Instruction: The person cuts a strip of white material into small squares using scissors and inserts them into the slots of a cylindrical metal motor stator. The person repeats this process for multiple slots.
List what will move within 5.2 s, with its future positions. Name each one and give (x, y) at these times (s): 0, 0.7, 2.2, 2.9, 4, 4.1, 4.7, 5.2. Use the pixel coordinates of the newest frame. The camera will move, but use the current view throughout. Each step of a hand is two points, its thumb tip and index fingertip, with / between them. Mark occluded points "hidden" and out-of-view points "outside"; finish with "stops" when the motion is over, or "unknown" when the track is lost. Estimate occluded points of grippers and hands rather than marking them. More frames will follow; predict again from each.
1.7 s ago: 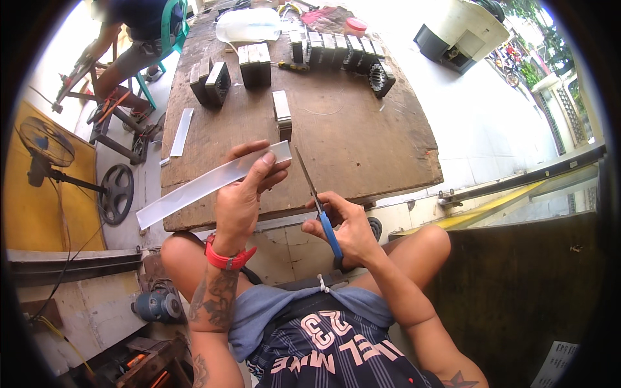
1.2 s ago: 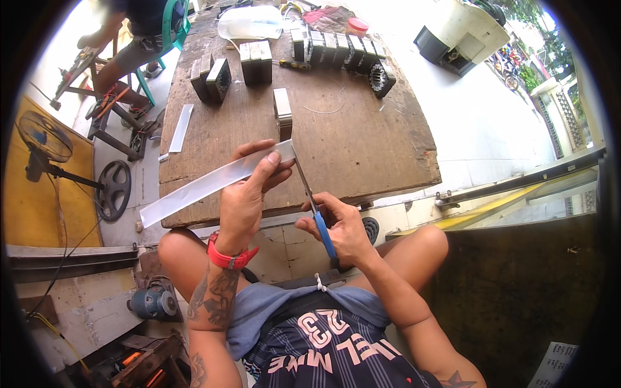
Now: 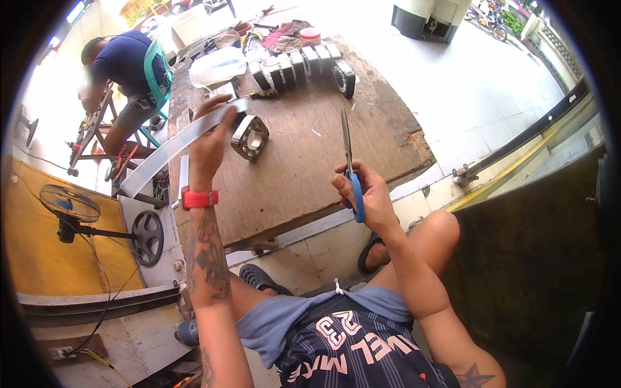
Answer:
blue-handled scissors: (351, 175) (313, 216) (304, 225) (330, 201) (362, 143) stops
long white insulation strip: (180, 142) (219, 204) (237, 208) (199, 210) (209, 171) (208, 185) (204, 205) (208, 207)
slotted metal motor stator: (249, 138) (249, 138) (249, 138) (249, 138) (245, 169) (242, 178) (233, 192) (233, 193)
small white insulation square: hidden hidden hidden (290, 147) (299, 134) (300, 145) (256, 183) (253, 183)
left hand: (235, 115)/(233, 105) (239, 183)/(238, 174) (260, 191)/(260, 180) (219, 177)/(227, 165) (210, 145)/(239, 140) (204, 163)/(238, 149) (190, 189)/(219, 166) (192, 193)/(213, 173)
right hand: (332, 179)/(337, 173) (299, 233)/(307, 218) (292, 239)/(301, 224) (320, 209)/(334, 181) (301, 138)/(306, 133) (302, 145)/(304, 141) (266, 193)/(257, 173) (262, 193)/(260, 175)

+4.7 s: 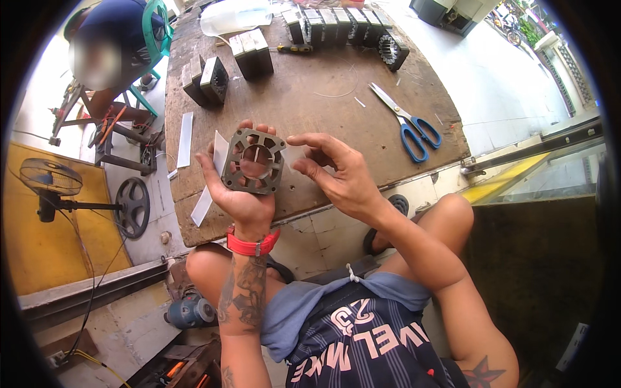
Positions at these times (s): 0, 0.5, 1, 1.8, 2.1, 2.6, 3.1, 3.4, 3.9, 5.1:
long white insulation strip: (213, 177) (221, 181) (224, 180) (216, 172) (219, 152) (214, 157) (221, 156) (221, 160) (220, 167) (225, 172)
slotted metal motor stator: (254, 162) (258, 164) (265, 164) (259, 165) (252, 166) (257, 168) (262, 171) (268, 172) stops
small white insulation square: (295, 154) (292, 154) (284, 163) (286, 168) (275, 175) (276, 180) (280, 186) (283, 187) (280, 184) hidden
left hand: (195, 156)/(237, 127) (200, 161)/(230, 136) (208, 156)/(241, 140) (206, 148)/(246, 131) (208, 135)/(254, 125) (211, 134)/(272, 128) (215, 134)/(274, 129) (221, 132)/(260, 131) (215, 138)/(256, 131) (212, 146)/(252, 136)
right hand: (299, 166)/(291, 140) (293, 166)/(295, 143) (292, 175)/(288, 155) (288, 187)/(292, 162) (286, 205)/(282, 179) (291, 204)/(290, 186) (297, 207)/(297, 195) (297, 197)/(291, 183) (300, 190)/(295, 175) (302, 183)/(296, 173)

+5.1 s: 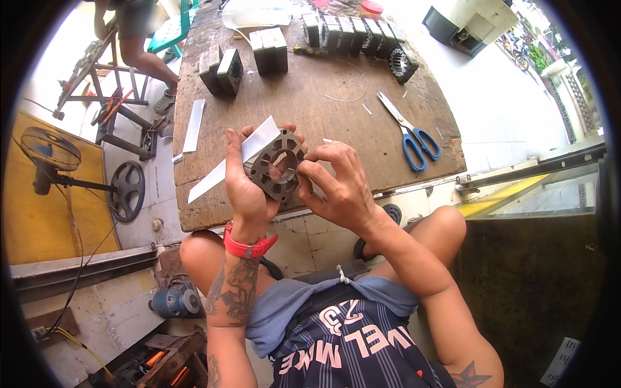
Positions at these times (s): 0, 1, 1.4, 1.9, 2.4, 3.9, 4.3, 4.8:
blue-handled scissors: (409, 133) (409, 133) (409, 133) (411, 138) (367, 225) (334, 224) (334, 221) (333, 226)
long white insulation strip: (233, 160) (229, 161) (203, 143) (176, 181) (251, 182) (269, 188) (261, 192) (267, 179)
slotted metal motor stator: (278, 165) (280, 186) (255, 132) stops
left hand: (224, 133)/(263, 129) (224, 131)/(248, 165) (206, 105)/(238, 106) (209, 124)/(229, 113) (281, 166)/(273, 150) (293, 176)/(291, 163) (298, 178)/(292, 167) (282, 170)/(274, 159)
right hand: (305, 180)/(302, 168) (305, 169)/(282, 165) (337, 109)/(341, 106) (421, 159)/(424, 139) (347, 226)/(352, 206) (315, 234)/(319, 221) (314, 229)/(319, 222) (314, 239)/(321, 220)

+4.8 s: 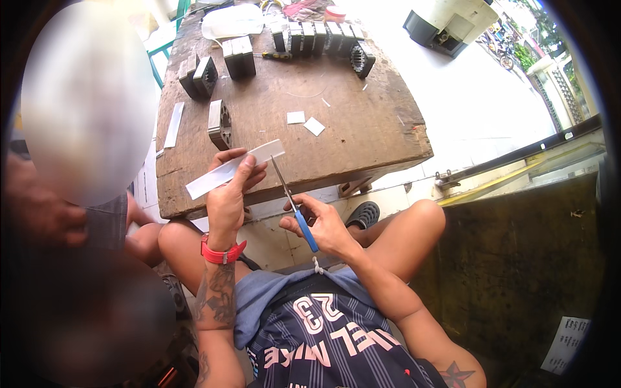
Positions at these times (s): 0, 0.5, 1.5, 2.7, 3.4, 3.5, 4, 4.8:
long white insulation strip: (235, 169) (243, 171) (229, 163) (253, 168) (235, 158) (245, 159) (263, 164) (268, 168)
left hand: (247, 159)/(242, 151) (256, 163)/(251, 155) (233, 158)/(230, 150) (258, 164)/(252, 156) (229, 159)/(227, 150) (240, 161)/(235, 151) (257, 166)/(252, 158) (261, 170)/(257, 162)

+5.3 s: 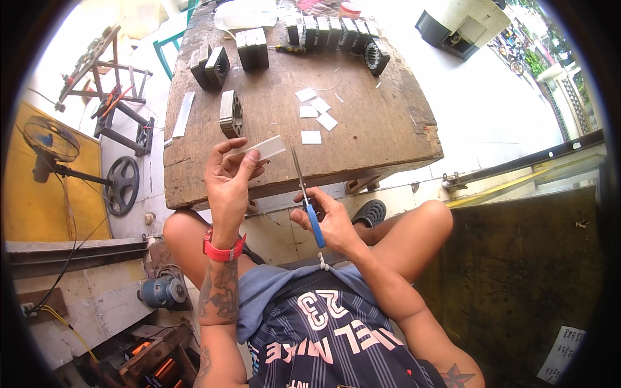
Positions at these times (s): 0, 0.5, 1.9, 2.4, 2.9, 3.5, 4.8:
blue-handled scissors: (308, 203) (300, 205) (317, 178) (342, 169) (329, 182) (323, 185) (402, 123)
long white insulation strip: (259, 151) (274, 157) (288, 126) (289, 125) (275, 127) (297, 136) (219, 136)
small white insulation square: (311, 137) (311, 137) (311, 137) (311, 137) (311, 137) (311, 137) (350, 105)
left hand: (252, 153)/(248, 144) (266, 156)/(261, 151) (268, 149)/(264, 139) (290, 127)/(282, 110) (285, 123)/(274, 117) (290, 127)/(287, 124) (215, 102)/(216, 115)
right hand: (288, 214)/(297, 202) (280, 219)/(290, 204) (305, 191)/(316, 172) (327, 176)/(327, 166) (311, 193)/(315, 179) (305, 196)/(306, 183) (345, 110)/(350, 106)

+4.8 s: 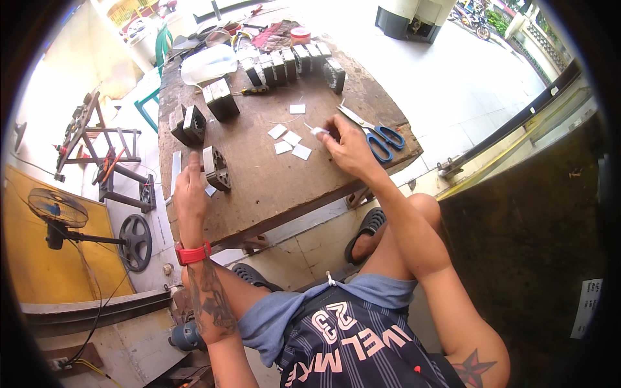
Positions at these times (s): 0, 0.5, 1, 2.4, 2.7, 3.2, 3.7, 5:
slotted metal motor stator: (216, 168) (241, 171) (252, 185) (238, 182) (238, 179) (242, 183) (244, 184) (236, 181)
small white insulation square: (282, 147) (282, 147) (282, 147) (276, 159) (283, 208) (259, 182) (263, 184) (249, 187)
small white insulation square: (318, 131) (266, 155) (265, 172) (249, 171) (247, 167) (247, 167) (248, 169) (248, 174)
left hand: (199, 158)/(205, 167) (206, 171)/(233, 145) (228, 185)/(244, 155) (199, 184)/(227, 155) (202, 184)/(226, 152) (215, 191)/(226, 155) (222, 192)/(229, 155) (198, 179)/(220, 151)
right hand: (316, 136)/(321, 130) (278, 170)/(269, 142) (277, 186)/(273, 169) (280, 180)/(284, 162) (296, 220)/(291, 210) (272, 193)/(264, 170) (268, 192)/(265, 176) (310, 161)/(313, 152)

